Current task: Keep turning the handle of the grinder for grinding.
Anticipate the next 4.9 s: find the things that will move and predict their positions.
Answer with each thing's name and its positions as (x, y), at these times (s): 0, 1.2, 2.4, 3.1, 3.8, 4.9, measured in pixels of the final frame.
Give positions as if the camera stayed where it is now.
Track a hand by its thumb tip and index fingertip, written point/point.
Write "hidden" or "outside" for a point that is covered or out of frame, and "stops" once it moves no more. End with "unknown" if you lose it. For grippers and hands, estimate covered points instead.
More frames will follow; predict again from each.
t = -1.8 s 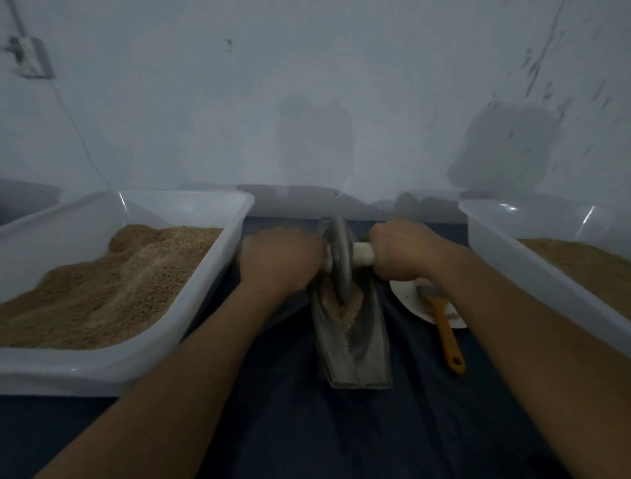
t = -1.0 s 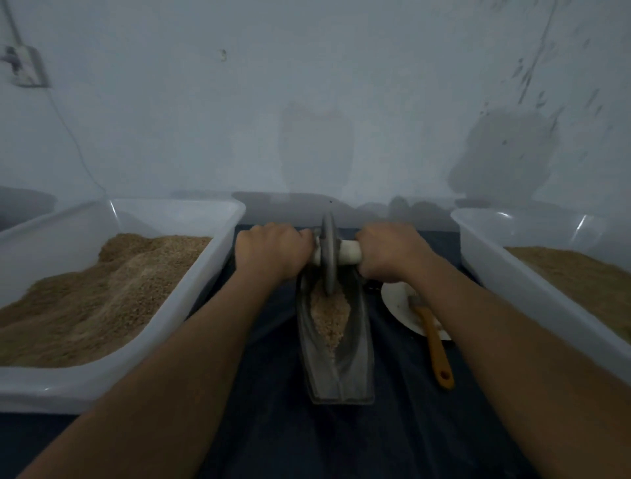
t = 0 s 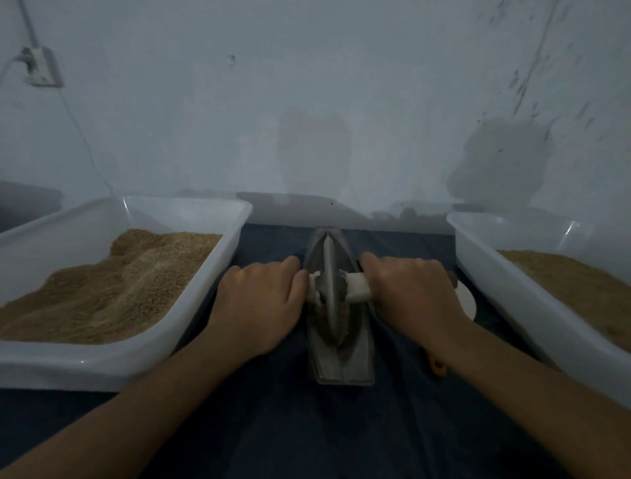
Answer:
metal grinding wheel with axle handles: (331, 287) (334, 268) (332, 259) (333, 261) (334, 265) (333, 268)
left hand: (298, 267)/(287, 288) (305, 250)/(294, 265) (286, 260)/(291, 253) (290, 261)/(295, 252) (287, 266)/(293, 256) (281, 278)/(290, 261)
right hand: (383, 290)/(384, 280) (370, 271)/(375, 265) (362, 267)/(364, 255) (363, 272)/(362, 259) (365, 268)/(371, 261) (364, 274)/(365, 261)

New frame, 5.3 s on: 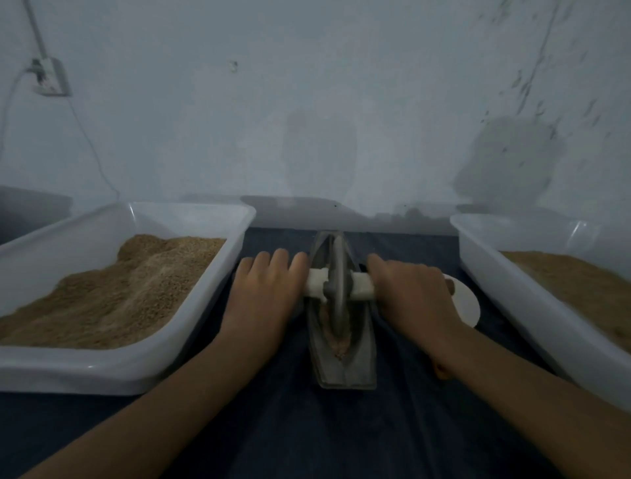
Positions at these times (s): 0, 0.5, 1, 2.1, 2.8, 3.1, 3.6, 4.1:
metal grinding wheel with axle handles: (338, 284) (337, 261) (334, 269) (332, 255) (336, 253) (336, 263) (334, 259) (341, 288)
left hand: (281, 292)/(293, 280) (300, 255)/(298, 254) (287, 277)/(291, 269) (296, 262)/(295, 257) (299, 250)/(297, 250) (295, 260)/(298, 254) (296, 263)/(295, 254) (278, 284)/(291, 280)
right hand: (385, 292)/(384, 281) (358, 276)/(361, 263) (364, 274)/(369, 262) (365, 264)/(363, 255) (367, 276)/(366, 266) (369, 278)/(370, 266) (370, 274)/(368, 263) (404, 299)/(388, 285)

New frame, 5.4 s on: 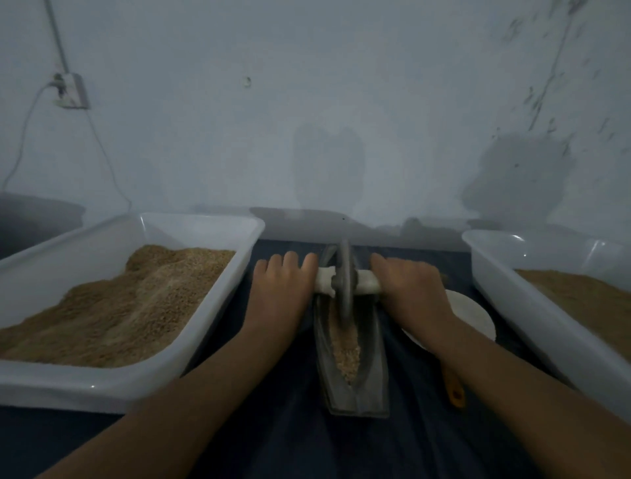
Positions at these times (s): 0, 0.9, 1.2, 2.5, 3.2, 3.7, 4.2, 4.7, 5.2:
metal grinding wheel with axle handles: (345, 281) (350, 304) (340, 266) (340, 270) (346, 281) (347, 297) (335, 272) (341, 268) (346, 301)
left hand: (296, 285)/(303, 272) (285, 302)/(296, 295) (305, 273)/(304, 261) (297, 277)/(303, 260) (298, 284)/(304, 271) (287, 305)/(296, 290) (292, 288)/(299, 268) (300, 280)/(301, 263) (280, 312)/(298, 293)
right hand: (385, 289)/(384, 277) (403, 310)/(396, 296) (374, 275)/(373, 262) (374, 276)/(376, 265) (379, 289)/(381, 272) (404, 307)/(390, 294) (371, 268)/(371, 261) (374, 277)/(374, 263) (408, 308)/(393, 296)

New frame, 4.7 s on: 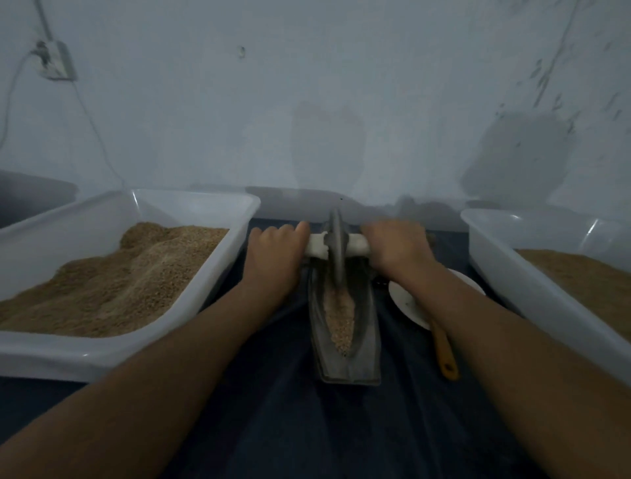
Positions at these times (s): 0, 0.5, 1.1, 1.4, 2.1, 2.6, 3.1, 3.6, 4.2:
metal grinding wheel with axle handles: (337, 246) (342, 277) (338, 265) (338, 271) (338, 273) (343, 271) (332, 245) (344, 267) (338, 272)
left hand: (295, 257)/(297, 240) (275, 287)/(293, 269) (280, 280)/(295, 259) (279, 287)/(296, 261) (280, 283)/(292, 271) (282, 278)/(300, 258) (290, 258)/(293, 240) (291, 278)/(301, 255) (272, 297)/(294, 263)
right hand: (370, 255)/(370, 241) (403, 284)/(388, 272) (382, 267)/(378, 256) (394, 273)/(385, 262) (399, 275)/(389, 267) (397, 283)/(385, 266) (367, 241)/(365, 236) (390, 280)/(380, 259) (396, 280)/(383, 263)

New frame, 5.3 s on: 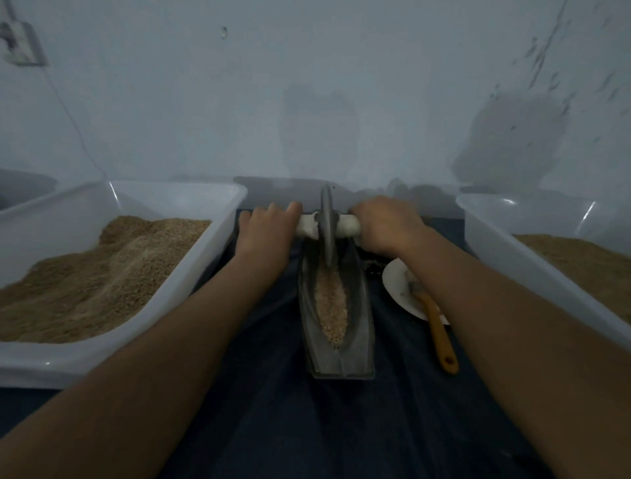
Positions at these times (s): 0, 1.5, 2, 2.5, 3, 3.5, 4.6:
metal grinding wheel with axle handles: (327, 225) (333, 234) (334, 261) (331, 260) (330, 232) (331, 258) (330, 247)
left hand: (279, 242)/(288, 217) (287, 241)/(292, 221) (272, 275)/(292, 239) (271, 276)/(286, 248) (285, 238)/(290, 217) (269, 267)/(283, 245) (280, 255)/(286, 239)
right hand: (358, 235)/(354, 226) (362, 247)/(359, 233) (380, 269)/(379, 256) (386, 267)/(374, 249) (362, 241)/(362, 226) (383, 264)/(380, 251) (366, 250)/(365, 235)

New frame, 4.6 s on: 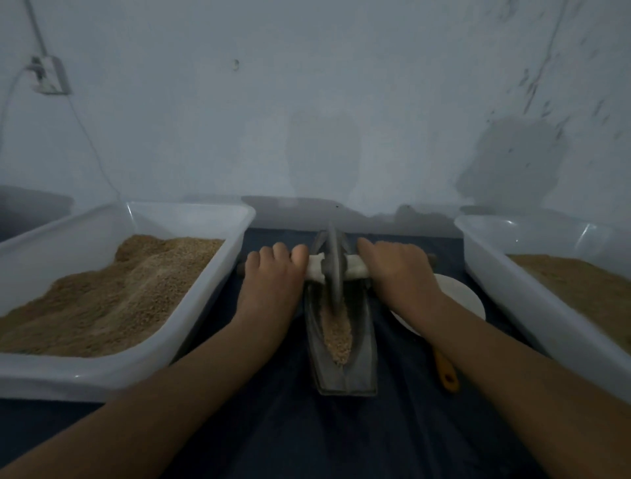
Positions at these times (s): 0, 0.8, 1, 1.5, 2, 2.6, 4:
metal grinding wheel with axle handles: (334, 267) (330, 269) (343, 292) (337, 262) (336, 262) (337, 291) (340, 295)
left hand: (287, 274)/(293, 259) (280, 277)/(289, 260) (275, 288)/(287, 275) (291, 267)/(297, 248) (284, 269)/(295, 250) (275, 297)/(284, 282) (280, 302)/(296, 279)
right hand: (369, 270)/(368, 255) (371, 270)/(367, 256) (396, 310)/(385, 285) (369, 269)/(368, 253) (375, 273)/(374, 257) (394, 298)/(383, 281) (396, 312)/(381, 284)

